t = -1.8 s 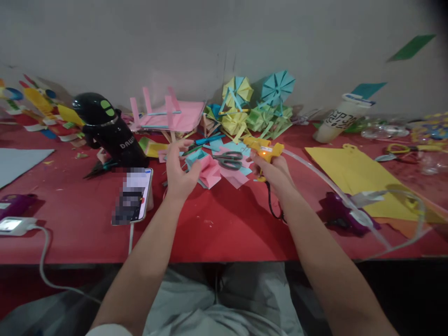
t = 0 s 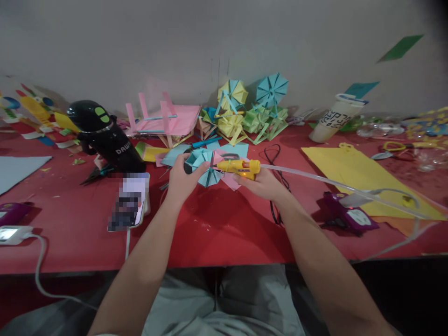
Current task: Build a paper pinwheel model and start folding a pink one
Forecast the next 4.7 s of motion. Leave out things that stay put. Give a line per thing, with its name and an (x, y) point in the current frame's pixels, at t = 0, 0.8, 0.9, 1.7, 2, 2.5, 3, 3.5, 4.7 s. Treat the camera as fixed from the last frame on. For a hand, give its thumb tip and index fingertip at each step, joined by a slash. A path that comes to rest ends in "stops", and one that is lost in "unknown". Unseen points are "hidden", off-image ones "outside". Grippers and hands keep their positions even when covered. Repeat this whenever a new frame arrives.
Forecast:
yellow hot glue gun: (241, 168) (238, 170) (238, 170) (239, 171) (241, 170) (243, 167) (240, 169) (238, 172) (269, 148)
right hand: (232, 177)/(227, 171) (230, 177)/(228, 177) (230, 178)/(228, 176) (229, 178)/(227, 176) (231, 177)/(231, 181) (232, 177)/(228, 173) (231, 177)/(228, 177) (229, 178)/(233, 183) (255, 156)/(257, 155)

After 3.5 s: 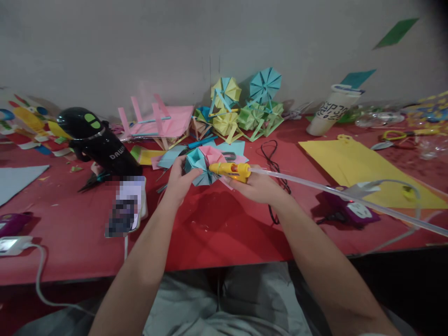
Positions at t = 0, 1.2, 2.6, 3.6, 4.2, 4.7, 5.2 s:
blue and pink paper wheel: (204, 165) (202, 159) (171, 139) (161, 145) (199, 161) stops
yellow hot glue gun: (233, 171) (264, 145) (261, 151) stops
blue rolled paper axle: hidden hidden hidden (210, 162) (226, 166) (228, 168) (231, 170)
left hand: (202, 169)/(193, 159) (195, 162)/(191, 154) (181, 150)/(160, 140) (161, 148)/(146, 145) (198, 164)/(186, 159) stops
right hand: (225, 178)/(229, 183) (251, 154)/(252, 153) (214, 180)/(206, 180) (225, 170)/(216, 167) (235, 171)/(238, 175) (238, 173)/(239, 175) (238, 174)/(239, 176)

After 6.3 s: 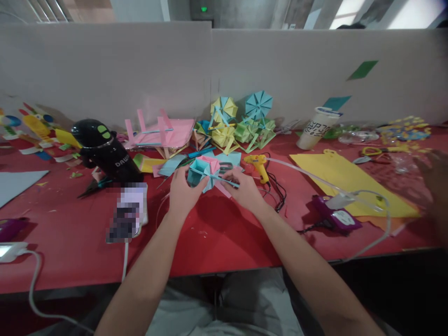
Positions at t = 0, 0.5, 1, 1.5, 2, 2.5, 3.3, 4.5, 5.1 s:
blue and pink paper wheel: (204, 174) (207, 176) (211, 178) (214, 179) (214, 180) (214, 182) stops
left hand: (206, 178)/(194, 169) (211, 180)/(198, 171) (191, 180)/(193, 171) (199, 178)/(201, 174) (202, 180)/(202, 176) (203, 181)/(202, 176) (201, 182)/(203, 180) stops
right hand: (222, 183)/(222, 181) (223, 179)/(221, 178) (228, 177)/(228, 179) (229, 177)/(234, 180) (229, 179)/(234, 178) (231, 179)/(233, 176) (229, 178)/(230, 177) (230, 185)/(231, 180) (228, 182)/(227, 183)

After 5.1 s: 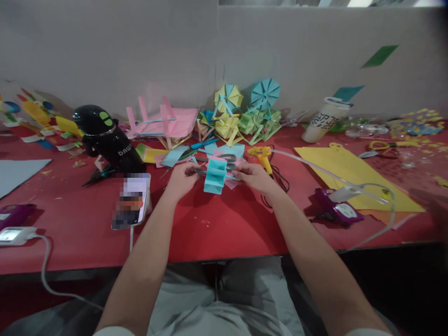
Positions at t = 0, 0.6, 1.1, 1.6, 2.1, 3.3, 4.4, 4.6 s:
blue and pink paper wheel: (215, 175) (214, 176) (214, 146) (213, 140) (214, 136) stops
blue rolled paper axle: (215, 174) (214, 176) (212, 149) (213, 144) hidden hidden hidden hidden
pink paper stand with blue crossbars: (150, 119) (150, 119) (150, 119) (149, 117) (186, 163) (220, 193) stops
left hand: (203, 173)/(203, 172) (202, 174)/(201, 170) (193, 146)/(188, 147) (171, 130)/(165, 125) (212, 182)/(207, 179) (193, 212)/(204, 212) (201, 179)/(199, 172) (201, 180)/(201, 177)
right hand: (231, 173)/(229, 175) (231, 178)/(230, 181) (232, 146)/(232, 148) (229, 143)/(232, 146) (237, 173)/(230, 169) (240, 203)/(237, 198) (257, 164)/(264, 157) unknown

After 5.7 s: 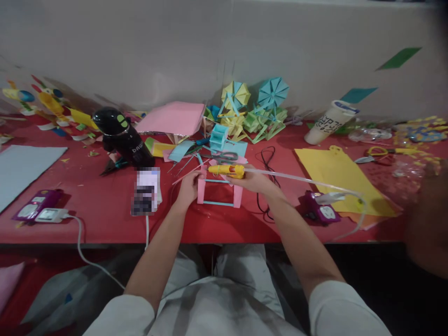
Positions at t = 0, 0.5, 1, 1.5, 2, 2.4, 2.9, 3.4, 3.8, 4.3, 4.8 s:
yellow hot glue gun: (229, 171) (226, 169) (224, 169) (226, 169) (240, 165) (240, 168) (231, 192) stops
left hand: (202, 176)/(204, 176) (202, 181)/(205, 179) (203, 180)/(205, 179) (202, 181)/(204, 181) (198, 174)/(200, 170) (204, 202)/(203, 197) (204, 203)/(208, 203) (205, 203)/(207, 204) (206, 203)/(206, 204) (202, 202)/(205, 203) (202, 202)/(205, 202)
right hand: (226, 179)/(228, 178) (222, 177)/(221, 173) (220, 176)/(227, 177) (222, 174)/(229, 176) (232, 174)/(231, 169) (234, 179)/(233, 180) (233, 203)/(230, 201) (231, 205)/(229, 200) (232, 205)/(227, 199) unknown

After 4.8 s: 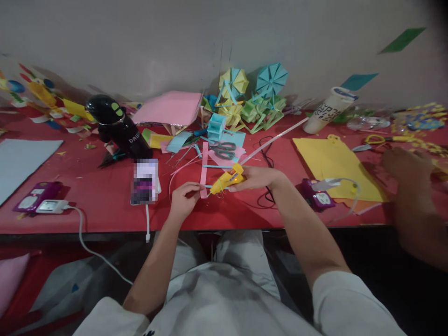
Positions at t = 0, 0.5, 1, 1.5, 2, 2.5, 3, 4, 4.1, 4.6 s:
blue and pink paper wheel: (216, 127) (216, 127) (216, 127) (216, 127) (216, 127) (224, 125) (220, 128) (227, 151) (227, 151) (226, 157)
yellow hot glue gun: (228, 179) (258, 162) (262, 150) (264, 142) stops
blue rolled paper axle: hidden hidden hidden hidden hidden (223, 127) (216, 129) (221, 152) (221, 152) (223, 156)
left hand: (200, 191)/(203, 191) (201, 189)/(202, 188) (201, 191)/(203, 191) (200, 191)/(201, 190) (200, 191)/(201, 190) (193, 191)/(199, 188) (183, 161)/(180, 155) (212, 153)/(209, 149) (213, 153)/(210, 149) (196, 146)/(197, 144)
right hand: (230, 191)/(226, 185) (253, 177)/(247, 172) (254, 155)/(257, 156) (264, 159)/(272, 158) (232, 132)/(230, 127) (232, 129)/(235, 133) (240, 129)/(238, 131) (245, 147)/(242, 151) (245, 147)/(242, 151) (244, 152)/(242, 152)

